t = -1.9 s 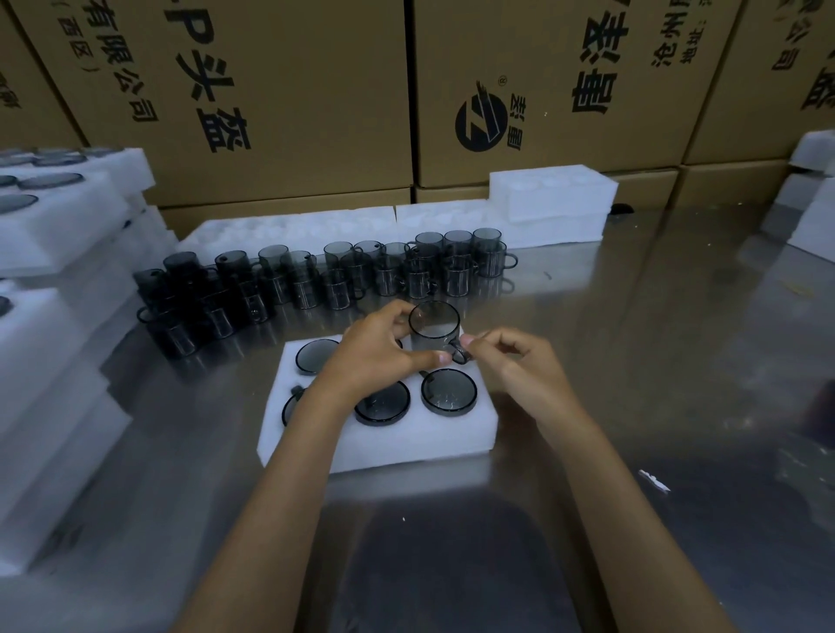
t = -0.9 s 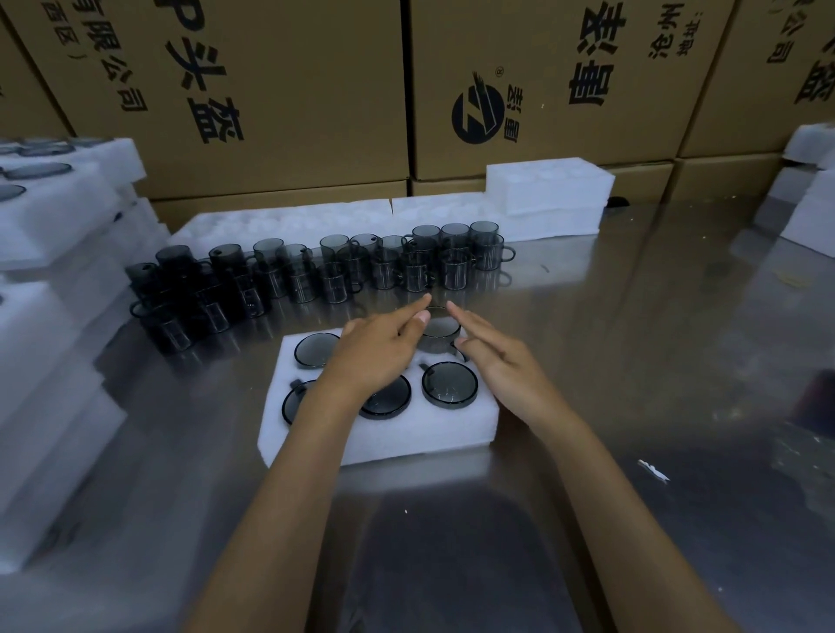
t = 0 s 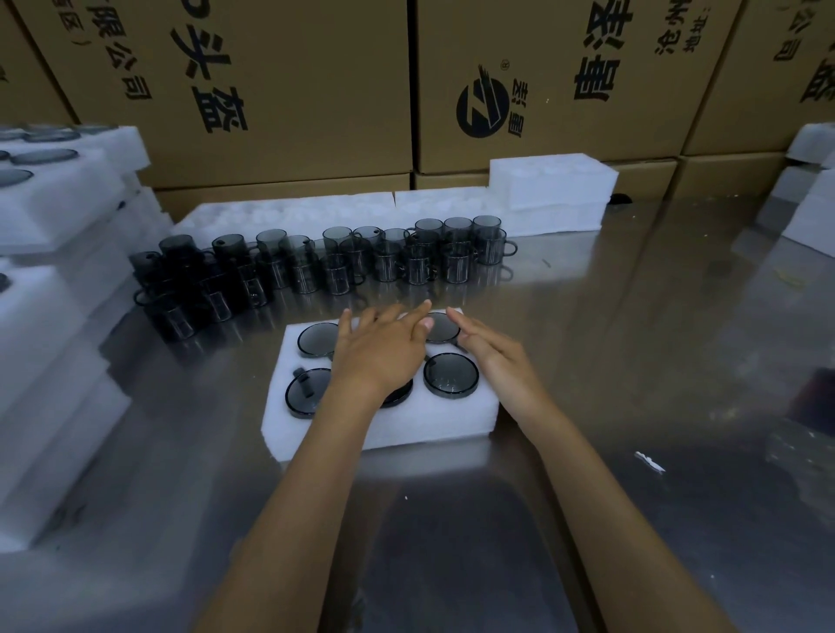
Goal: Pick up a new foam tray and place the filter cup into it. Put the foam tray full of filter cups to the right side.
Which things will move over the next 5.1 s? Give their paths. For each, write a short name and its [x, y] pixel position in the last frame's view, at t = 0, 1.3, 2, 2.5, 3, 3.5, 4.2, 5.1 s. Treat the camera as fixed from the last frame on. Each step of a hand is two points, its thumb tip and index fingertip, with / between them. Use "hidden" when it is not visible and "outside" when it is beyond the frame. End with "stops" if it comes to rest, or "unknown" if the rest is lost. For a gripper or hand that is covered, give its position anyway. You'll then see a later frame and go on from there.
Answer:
white foam tray: [381, 389] [360, 374] [171, 473] [163, 471] [159, 474] [585, 295] [617, 258] [624, 256]
white foam tray: [552, 180] [552, 180] [552, 180] [552, 180] [552, 180] [552, 180] [552, 180] [518, 164]
smoky glass filter cup: [440, 328] [659, 261] stops
left hand: [425, 315]/[428, 296] [260, 321]/[269, 347] [246, 359]/[237, 371] [327, 348]/[302, 379] [356, 321]/[351, 370] [411, 331]/[419, 330] [460, 308]/[456, 294] [457, 266]/[460, 273]
right hand: [456, 336]/[440, 306] [431, 331]/[415, 331] [300, 428]/[314, 395] [298, 432]/[316, 390] [286, 425]/[326, 346] [658, 320]/[657, 301] [654, 258]/[701, 271] [510, 190]/[506, 164]

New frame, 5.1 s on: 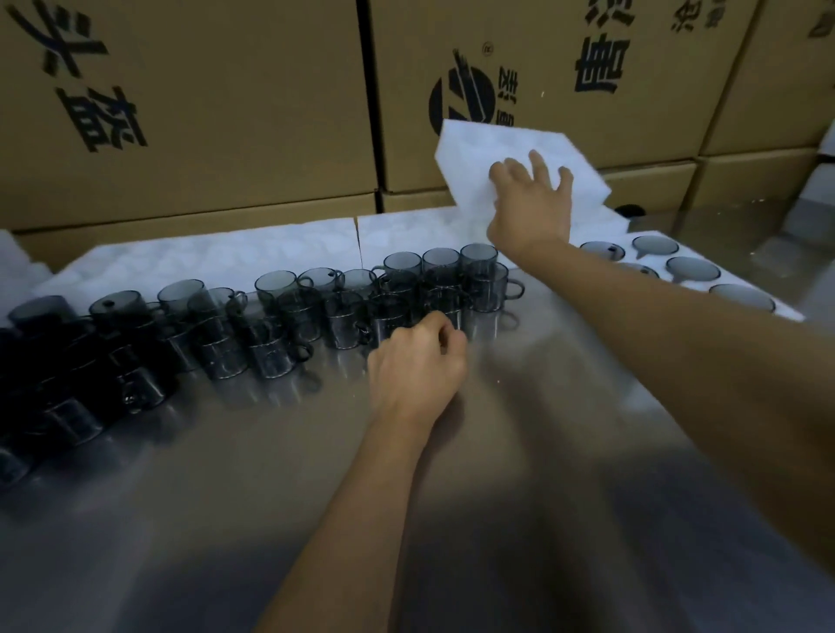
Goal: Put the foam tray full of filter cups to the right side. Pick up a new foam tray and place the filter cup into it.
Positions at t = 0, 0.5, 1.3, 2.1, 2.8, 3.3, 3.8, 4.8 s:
white foam tray: [519, 176] [510, 311] [398, 589] [402, 590] outside stops
smoky glass filter cup: [441, 305] hidden hidden [426, 300] [244, 542] outside outside outside
left hand: [446, 328]/[450, 335] [322, 373]/[340, 364] [241, 511]/[230, 458] [245, 500]/[235, 452] [231, 567]/[163, 453] [180, 541]/[202, 525] [209, 571]/[211, 562] [236, 580]/[226, 473]
right hand: [509, 212]/[502, 177] [456, 397]/[416, 344] [384, 396]/[372, 371] [418, 322]/[435, 323] [238, 606]/[275, 444] outside/[225, 565] outside/[225, 622] outside/[178, 572]

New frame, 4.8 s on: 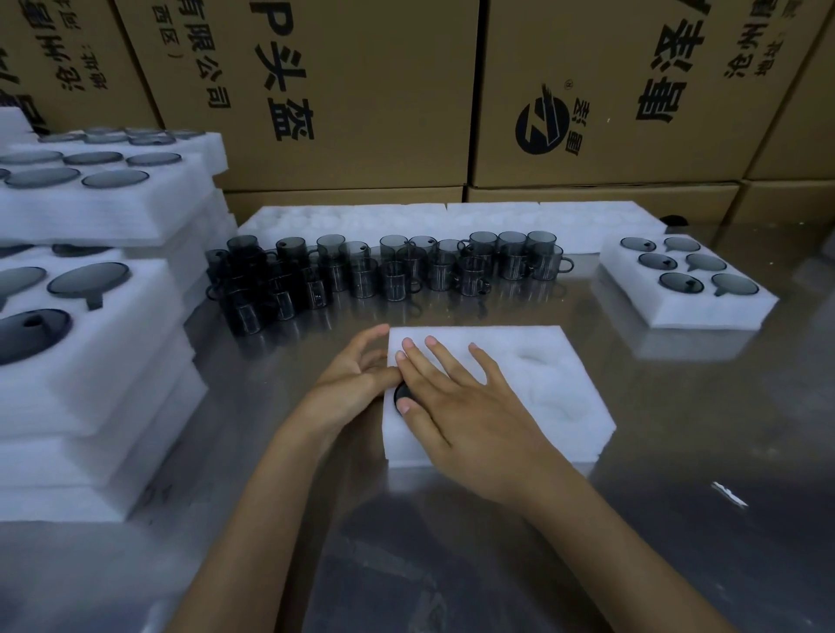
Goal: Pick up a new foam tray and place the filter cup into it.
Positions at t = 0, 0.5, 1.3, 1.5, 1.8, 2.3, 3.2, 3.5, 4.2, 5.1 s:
smoky glass filter cup: [410, 398] [428, 398] stops
smoky glass filter cup: [244, 309] [244, 309] [355, 287] [451, 297] [465, 293] [506, 353] [493, 391] [492, 398] stops
smoky glass filter cup: [280, 298] [280, 298] [280, 298] [280, 298] [280, 298] [280, 298] [280, 298] [280, 298] [280, 298] [413, 265]
left hand: [407, 371]/[397, 327] [286, 350]/[259, 318] [379, 303]/[330, 241] [465, 320]/[440, 258] [469, 328]/[445, 264] [511, 382]/[500, 322] [478, 376]/[474, 358] [472, 387]/[456, 331] [292, 327]/[259, 293] [427, 297]/[377, 215]
right hand: [406, 398]/[396, 348] [509, 327]/[499, 320] [495, 334]/[507, 285] [479, 322]/[490, 272] [484, 315]/[485, 285] [520, 321]/[508, 312] [494, 355]/[482, 356] [492, 375]/[492, 336] [575, 328]/[561, 324] [540, 306]/[542, 279]

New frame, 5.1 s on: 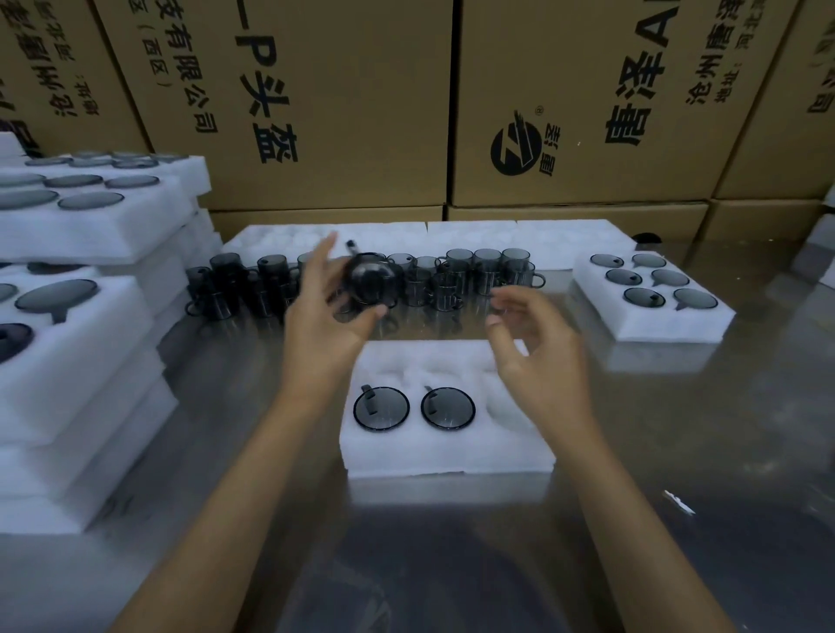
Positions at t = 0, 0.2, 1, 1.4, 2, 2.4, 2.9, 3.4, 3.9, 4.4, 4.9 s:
smoky glass filter cup: [370, 281] [442, 317] [519, 398] [514, 407] stops
smoky glass filter cup: [372, 297] [372, 297] [372, 297] [372, 297] [372, 297] [369, 306] [355, 292] [376, 327] [380, 351] [384, 360] [393, 358]
left hand: [388, 311]/[337, 234] [445, 352]/[427, 273] [535, 413]/[506, 367] [517, 408]/[496, 376] [359, 323]/[357, 287] [378, 320]/[365, 316] [356, 321]/[345, 261] [394, 358]/[375, 295] [388, 366]/[376, 311] [362, 355]/[354, 319] [278, 324]/[284, 299]
right hand: [493, 319]/[494, 294] [449, 355]/[455, 286] [527, 377]/[520, 379] [520, 386]/[515, 363] [542, 345]/[530, 342] [547, 349]/[530, 346] [550, 350]/[537, 346] [399, 326]/[390, 300] [392, 336]/[387, 330] [394, 351]/[397, 329] [396, 349]/[397, 329]

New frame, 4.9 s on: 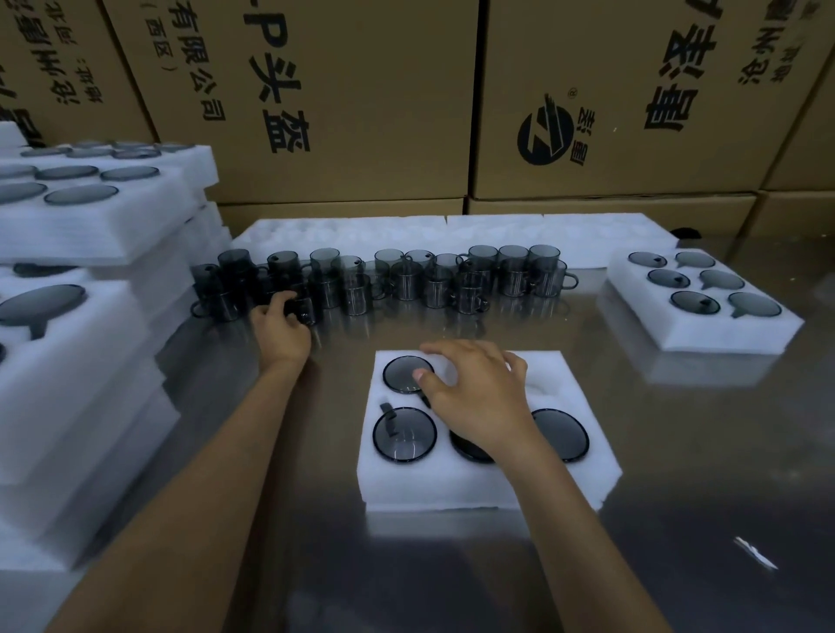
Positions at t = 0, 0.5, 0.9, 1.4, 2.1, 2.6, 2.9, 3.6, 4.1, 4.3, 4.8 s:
smoky glass filter cup: [303, 307] [306, 310] [419, 275] [473, 333] [470, 363] [473, 374] stops
smoky glass filter cup: [357, 295] [357, 295] [357, 295] [357, 295] [357, 295] [357, 295] [357, 295] [363, 303] [433, 282] [479, 328] [497, 333]
left hand: [288, 328]/[294, 300] [328, 320]/[301, 287] [434, 306]/[399, 237] [493, 362]/[463, 298] [483, 387]/[471, 343] [468, 367]/[461, 340] [471, 376]/[461, 340] [372, 316]/[363, 307] [443, 315]/[429, 244] [458, 364]/[480, 291] [503, 371]/[484, 294]
right hand: [419, 362]/[419, 338] [423, 361]/[422, 334] [454, 306]/[445, 278] [531, 335]/[507, 355] [537, 384]/[493, 337] [535, 396]/[490, 353] [543, 380]/[508, 350] [592, 354]/[576, 346] [548, 336]/[543, 308] [507, 355]/[504, 329] [531, 351]/[529, 356]

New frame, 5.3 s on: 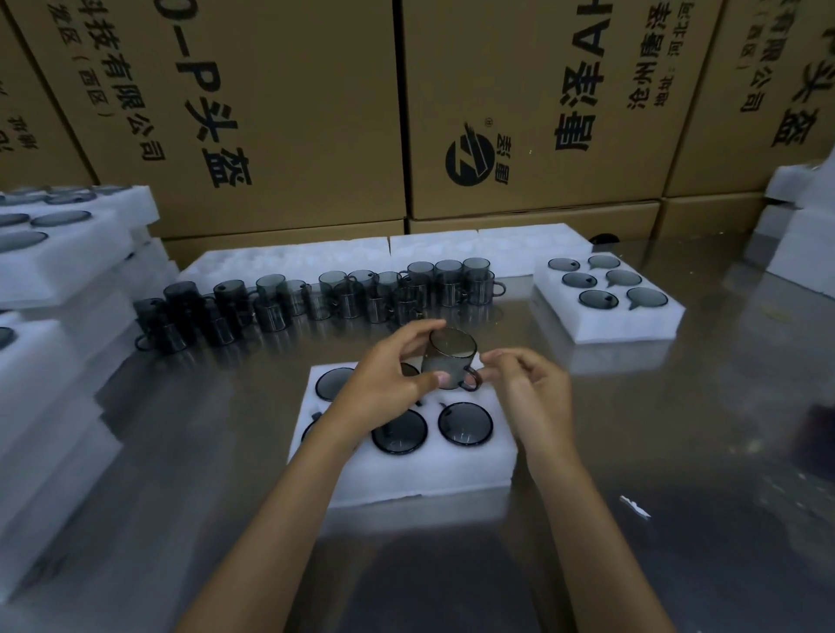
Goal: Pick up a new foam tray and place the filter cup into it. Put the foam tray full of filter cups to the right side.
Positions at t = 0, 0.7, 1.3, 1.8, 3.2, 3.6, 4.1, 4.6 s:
white foam tray: [402, 432] [402, 432] [402, 432] [402, 432] [607, 264] [619, 272] stops
white foam tray: [530, 245] [530, 245] [530, 245] [530, 245] [530, 245] [530, 245] [511, 241] [523, 229]
smoky glass filter cup: [450, 358] [457, 369] [455, 372] [652, 258] stops
left hand: [447, 377]/[447, 323] [455, 364]/[449, 337] [449, 376]/[442, 345] [441, 371]/[424, 343] [385, 366]/[392, 371] [391, 354]/[388, 358] [414, 322]/[409, 328] [415, 322]/[411, 326]
right hand: [495, 359]/[481, 358] [470, 364]/[464, 342] [462, 380]/[461, 351] [469, 364]/[461, 384] [643, 252]/[687, 286] [523, 264]/[516, 224] [497, 257]/[507, 244] [500, 251]/[520, 242]

